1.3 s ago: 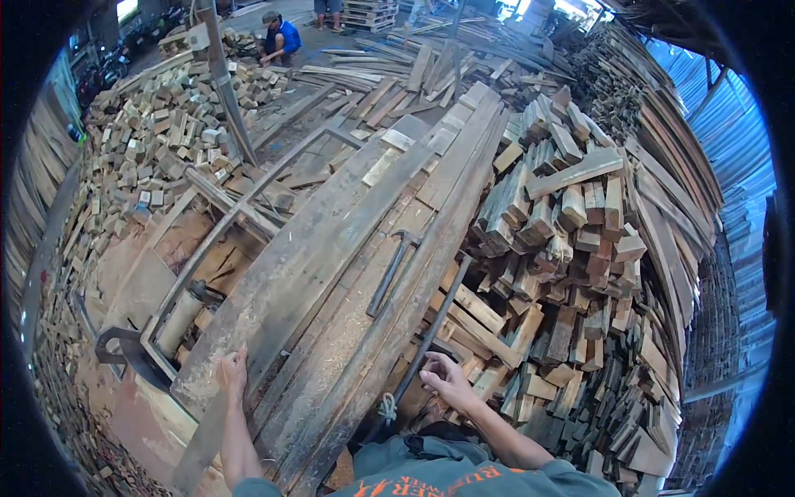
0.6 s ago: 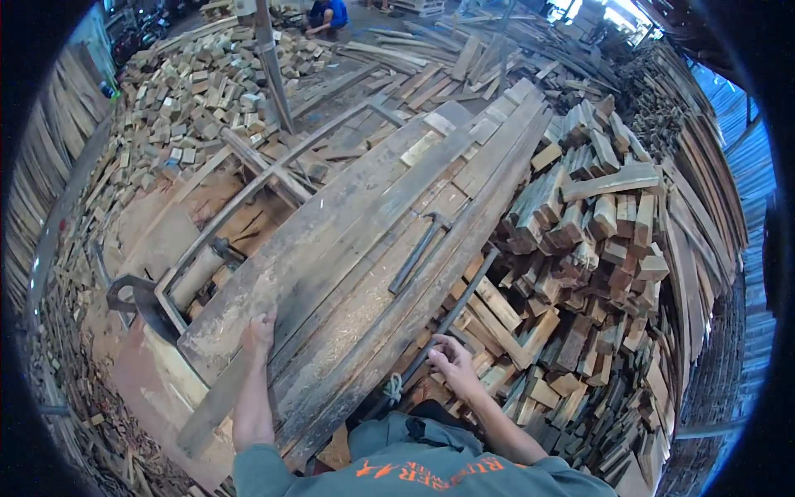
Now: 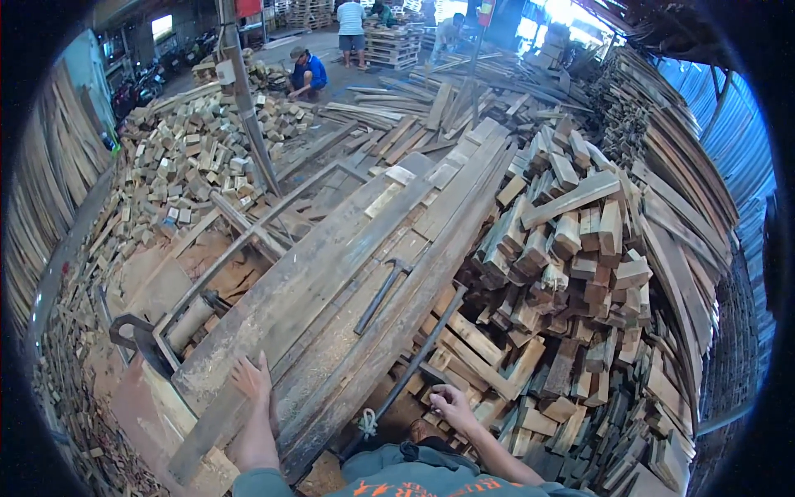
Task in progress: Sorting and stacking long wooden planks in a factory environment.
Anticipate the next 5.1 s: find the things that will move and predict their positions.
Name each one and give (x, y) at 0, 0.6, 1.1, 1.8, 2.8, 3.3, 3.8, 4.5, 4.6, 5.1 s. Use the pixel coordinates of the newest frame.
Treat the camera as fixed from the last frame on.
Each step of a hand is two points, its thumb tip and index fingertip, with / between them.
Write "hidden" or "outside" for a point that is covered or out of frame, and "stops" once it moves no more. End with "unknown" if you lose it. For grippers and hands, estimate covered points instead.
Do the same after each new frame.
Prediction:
long grey wooden plank: (307, 302) (305, 300) (257, 352) (288, 355) (337, 264) (428, 301) (514, 244) (551, 114) (551, 114) hidden
wooden sliding saw table: (338, 321) (340, 324) (310, 356) (324, 351) (346, 313) (393, 326) stops
left hand: (262, 357)/(241, 355) (273, 365)/(244, 361) (274, 353)/(245, 351) (282, 358)/(253, 357) (264, 377)/(242, 364) (337, 392)/(326, 399) (451, 305)/(447, 309) (357, 428)/(333, 419) (364, 451)/(340, 444) (374, 488)/(355, 477)
right hand: (432, 396)/(432, 392) (393, 407)/(401, 400) (380, 384)/(378, 380) (389, 386)/(387, 386) (372, 411)/(378, 407) outside/(345, 486) (397, 466)/(391, 459) (417, 322)/(412, 328) (422, 381)/(418, 384) (457, 462)/(459, 453)

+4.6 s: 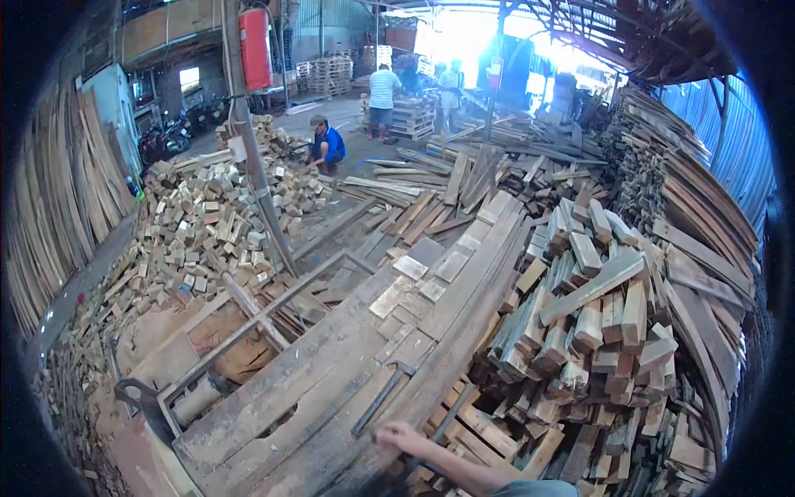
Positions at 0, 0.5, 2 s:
left hand: (321, 491)/(304, 483) outside outside
right hand: (380, 433)/(377, 436) outside (485, 248)/(480, 213)

